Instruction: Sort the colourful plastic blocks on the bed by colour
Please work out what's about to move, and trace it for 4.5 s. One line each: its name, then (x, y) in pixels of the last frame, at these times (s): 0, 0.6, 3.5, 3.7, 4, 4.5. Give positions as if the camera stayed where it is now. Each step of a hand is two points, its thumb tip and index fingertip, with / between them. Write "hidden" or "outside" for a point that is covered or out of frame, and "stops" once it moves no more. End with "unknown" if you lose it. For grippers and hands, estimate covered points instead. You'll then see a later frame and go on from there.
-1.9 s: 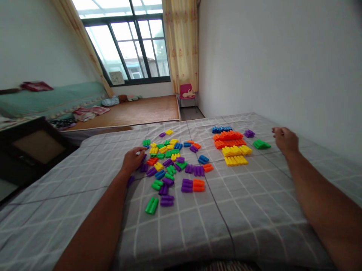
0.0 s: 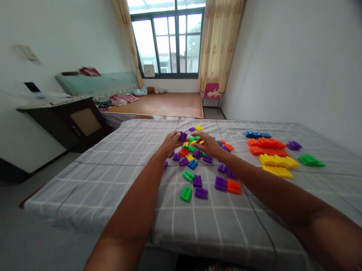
purple block: (183, 136) (261, 127) (304, 146) stops
purple block: (197, 154) (197, 154) (201, 153) (202, 149) (259, 142) hidden
left hand: (182, 133)/(185, 135) (187, 137)/(184, 135) (201, 158)/(202, 152) (201, 154)/(205, 149) (251, 148)/(259, 139) (239, 144)/(240, 139)
right hand: (194, 145)/(191, 137) (262, 133)/(258, 125) unknown

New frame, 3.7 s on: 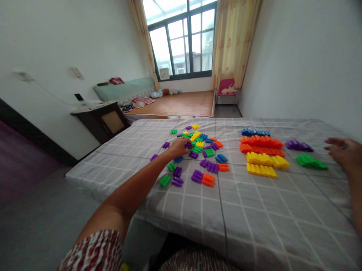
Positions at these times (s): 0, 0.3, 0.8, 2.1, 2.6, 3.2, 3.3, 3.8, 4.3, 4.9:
purple block: (188, 145) (235, 139) hidden (318, 148) stops
purple block: (213, 167) (213, 167) (213, 167) (213, 167) (213, 167) (214, 157) (211, 155) (262, 124) (323, 141) (323, 147)
left hand: (187, 150)/(192, 145) (229, 145)/(238, 137) (221, 141)/(225, 137) (198, 154)/(200, 148) (204, 150)/(202, 142) (167, 188)/(176, 175) (171, 178)/(179, 170) (182, 157)/(185, 156) (190, 147)/(191, 146) (189, 149)/(189, 147)
right hand: (330, 145)/(326, 140) (263, 135)/(259, 131) unknown

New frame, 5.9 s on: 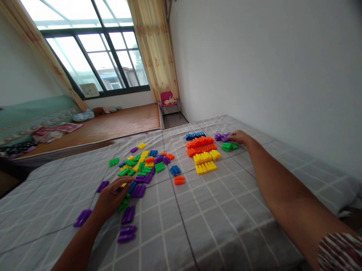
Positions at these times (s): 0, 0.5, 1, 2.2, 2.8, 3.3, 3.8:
green block: (229, 147) (229, 147) (229, 147) (229, 147) (230, 151) (232, 153) (232, 154)
left hand: (133, 186)/(135, 181) (134, 186)/(135, 181) (133, 189)/(136, 183) (131, 192)/(135, 185) (131, 192)/(134, 186) (131, 193)/(135, 186) (129, 191)/(132, 185)
right hand: (225, 140)/(229, 140) (225, 137)/(231, 141) (222, 147)/(229, 148) (225, 150)/(222, 150) (232, 159)/(223, 150) (239, 158)/(229, 148) (229, 142)/(229, 141)

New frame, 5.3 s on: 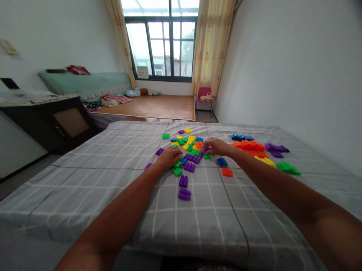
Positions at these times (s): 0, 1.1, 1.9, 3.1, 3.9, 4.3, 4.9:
purple block: (189, 166) (192, 167) (278, 151) (274, 154) (274, 154) (274, 154) hidden
purple block: hidden hidden hidden (169, 163) (168, 158) (198, 152) (200, 156)
left hand: (180, 155)/(183, 155) (179, 153)/(181, 153) (180, 151)/(180, 151) (161, 149)/(162, 149) (161, 149)/(167, 147) (163, 150)/(168, 148) (164, 150)/(168, 149)
right hand: (207, 153)/(205, 150) (195, 173)/(190, 165) (281, 156)/(275, 149) (215, 153)/(210, 151) (171, 162)/(165, 159) (201, 154)/(192, 151) (206, 159)/(196, 153)

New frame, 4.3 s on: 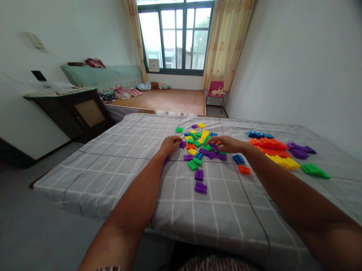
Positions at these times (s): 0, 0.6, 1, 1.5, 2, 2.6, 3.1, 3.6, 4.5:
purple block: (214, 147) (216, 150) (217, 153) (215, 153) (285, 128) (328, 149) (322, 148) (322, 148) (329, 150)
purple block: (212, 156) (212, 156) (212, 156) (215, 158) (258, 144) (326, 143) (313, 146) (309, 146) (312, 150)
left hand: (178, 142)/(182, 141) (179, 142)/(183, 141) (199, 151)/(205, 151) (207, 162)/(213, 158) (249, 152)/(245, 141) (309, 149)/(307, 143) (305, 152)/(299, 145) (301, 151)/(296, 146) (194, 140)/(194, 140)
right hand: (218, 149)/(208, 145) (222, 154)/(212, 148) (224, 156)/(210, 153) (219, 159)/(212, 155) (279, 135)/(271, 128) (319, 156)/(309, 149) (309, 156)/(304, 151) (307, 156)/(303, 151) unknown

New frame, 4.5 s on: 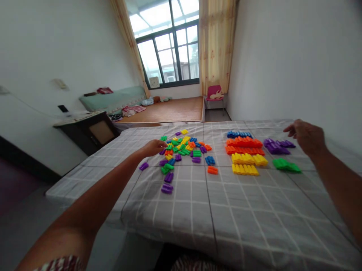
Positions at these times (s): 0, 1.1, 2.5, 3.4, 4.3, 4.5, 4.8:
purple block: (196, 160) (226, 139) (287, 143) (276, 145) hidden hidden hidden
purple block: (178, 157) (186, 141) (285, 141) (270, 144) hidden hidden hidden
left hand: (166, 148)/(169, 148) (186, 148)/(188, 145) (285, 147)/(282, 142) (159, 149)/(162, 148) (163, 155)/(161, 154) (157, 153)/(159, 154) (155, 159)/(163, 155)

